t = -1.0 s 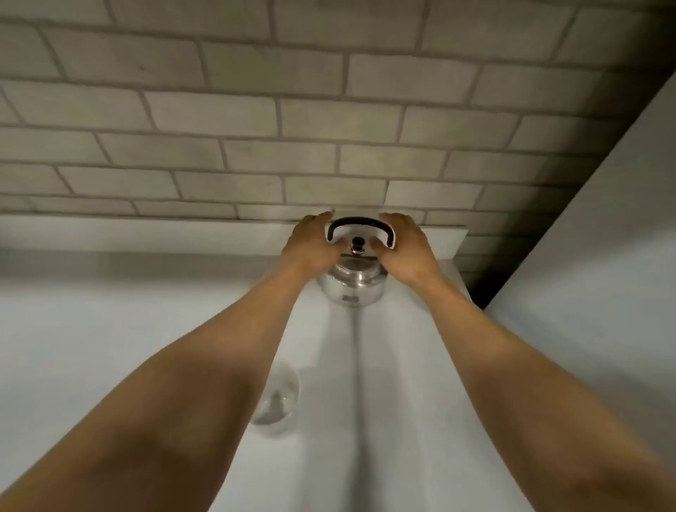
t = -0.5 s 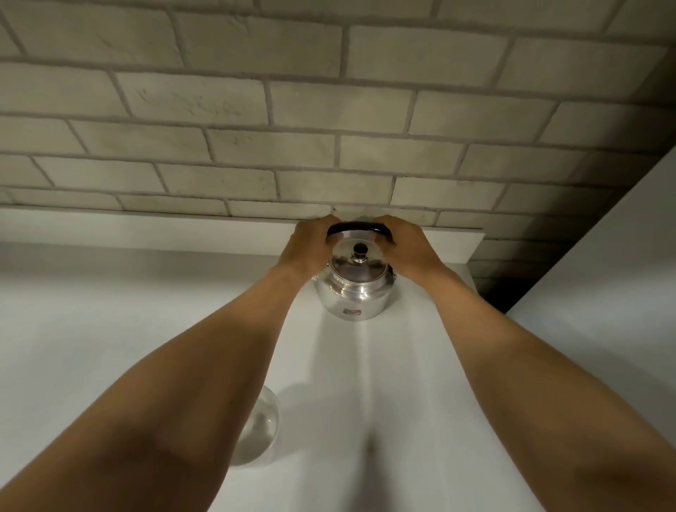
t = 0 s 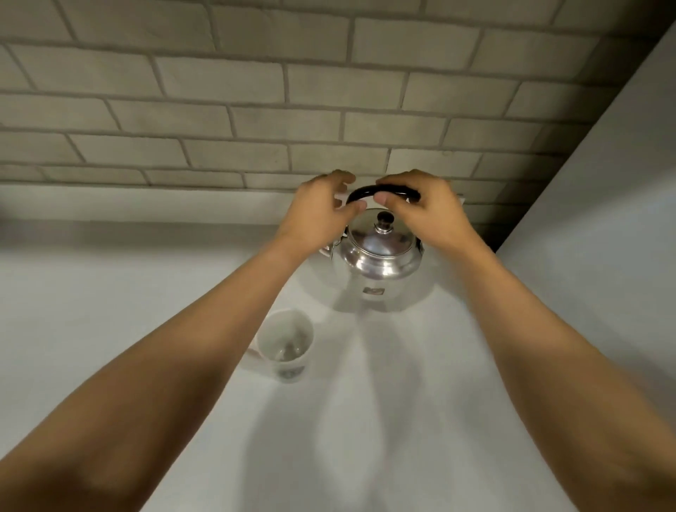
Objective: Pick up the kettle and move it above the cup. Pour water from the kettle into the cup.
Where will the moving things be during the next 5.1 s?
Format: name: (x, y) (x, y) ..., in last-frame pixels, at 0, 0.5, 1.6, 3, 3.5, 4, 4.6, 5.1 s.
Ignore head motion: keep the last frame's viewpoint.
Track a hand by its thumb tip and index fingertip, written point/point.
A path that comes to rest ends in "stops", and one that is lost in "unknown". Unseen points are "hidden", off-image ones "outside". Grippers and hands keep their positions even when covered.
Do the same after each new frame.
silver kettle with black handle: (379, 254) (404, 330) (397, 345) (403, 339) (409, 331) (410, 324) (410, 319) (408, 314)
left hand: (362, 201)/(354, 185) (403, 345)/(390, 291) (392, 354)/(364, 311) (400, 348)/(371, 303) (398, 341)/(369, 300) (399, 337)/(372, 295) (399, 331)/(371, 290) (396, 327)/(369, 287)
right hand: (379, 194)/(377, 184) (406, 255)/(410, 233) (349, 288)/(345, 266) (310, 296)/(306, 282) (306, 290)/(303, 275) (302, 285)/(302, 269) (299, 285)/(301, 270) (296, 279)/(298, 265)

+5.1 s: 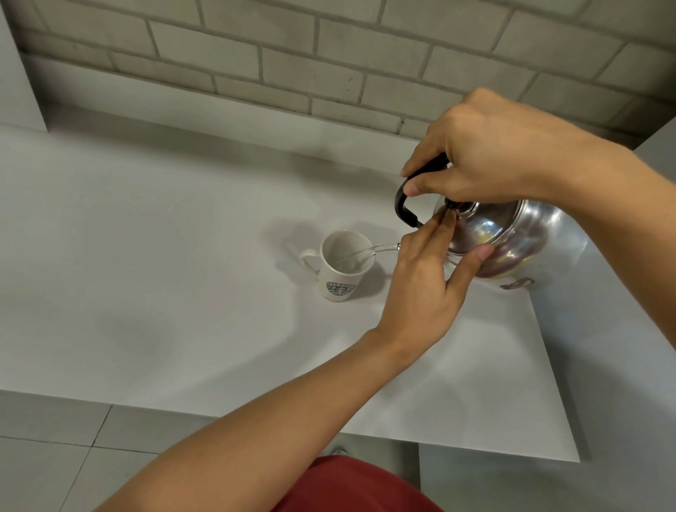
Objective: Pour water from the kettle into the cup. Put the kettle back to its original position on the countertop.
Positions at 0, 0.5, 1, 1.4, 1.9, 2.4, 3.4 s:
silver kettle with black handle: (499, 232) (495, 230) (475, 254) (459, 285) (462, 271) (444, 198) (414, 175)
left hand: (479, 245)/(452, 210) (474, 244)/(447, 210) (463, 263)/(440, 223) (459, 292)/(447, 251) (462, 192)/(473, 179) (440, 133)/(454, 130) (404, 133)/(411, 124)
right hand: (402, 181)/(399, 172) (398, 180)/(395, 168) (420, 183)/(415, 169) (463, 209)/(461, 192) (494, 188)/(496, 172) (511, 149)/(504, 137) (449, 140)/(445, 131)

